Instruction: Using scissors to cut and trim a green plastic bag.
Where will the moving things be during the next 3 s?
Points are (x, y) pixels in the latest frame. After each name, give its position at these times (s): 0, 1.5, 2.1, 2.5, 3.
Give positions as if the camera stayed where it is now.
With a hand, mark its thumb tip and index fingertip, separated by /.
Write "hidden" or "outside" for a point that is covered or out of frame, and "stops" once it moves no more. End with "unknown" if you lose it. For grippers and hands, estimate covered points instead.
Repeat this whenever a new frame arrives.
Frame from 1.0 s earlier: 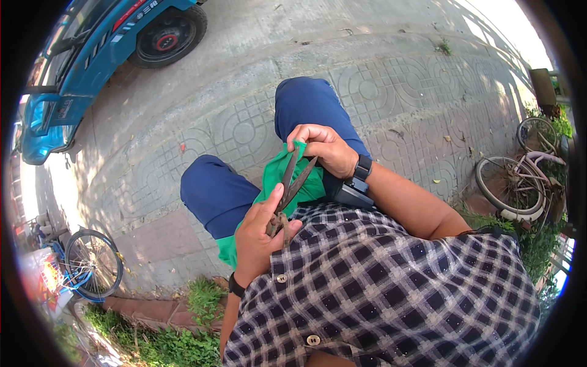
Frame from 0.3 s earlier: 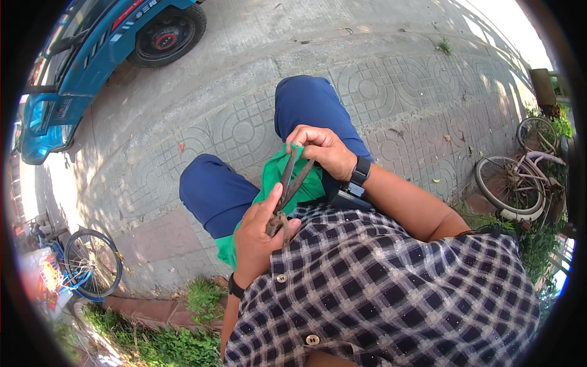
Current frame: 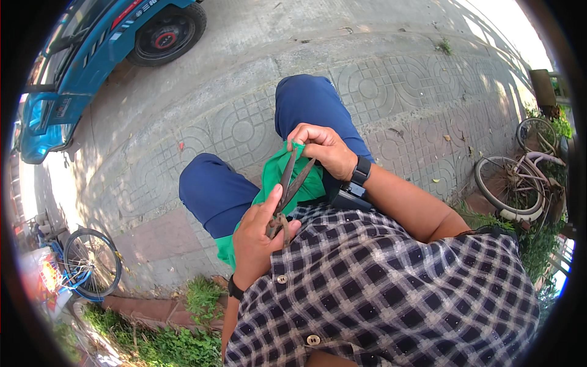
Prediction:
rusty metal scissors: (284, 199) (250, 189) (288, 179) (288, 177) (283, 180)
green bag: (279, 177) (287, 176) (291, 167) stops
left hand: (295, 225)/(279, 188) (273, 207)/(234, 176) (301, 209)/(280, 167) stops
right hand: (302, 153)/(297, 150) (308, 141)/(305, 142) (311, 130)/(304, 127) (308, 131)/(303, 130) (307, 133)/(301, 132)

